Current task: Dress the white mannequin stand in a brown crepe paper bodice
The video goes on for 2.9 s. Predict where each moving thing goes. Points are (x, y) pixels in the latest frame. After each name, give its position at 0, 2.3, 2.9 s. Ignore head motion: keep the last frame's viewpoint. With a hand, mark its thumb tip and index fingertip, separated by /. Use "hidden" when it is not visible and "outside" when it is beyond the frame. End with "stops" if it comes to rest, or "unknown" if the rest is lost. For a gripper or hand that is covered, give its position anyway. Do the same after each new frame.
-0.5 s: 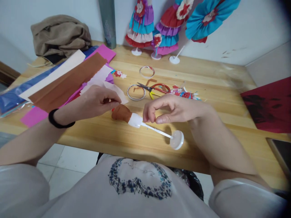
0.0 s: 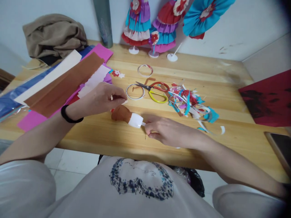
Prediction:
white mannequin stand with brown paper bodice: (136, 121) (145, 108) (145, 109)
thin brown paper strip: (145, 134) (145, 99) (142, 101)
right hand: (152, 133)/(151, 139) (153, 102)/(148, 106) (151, 103)/(145, 106)

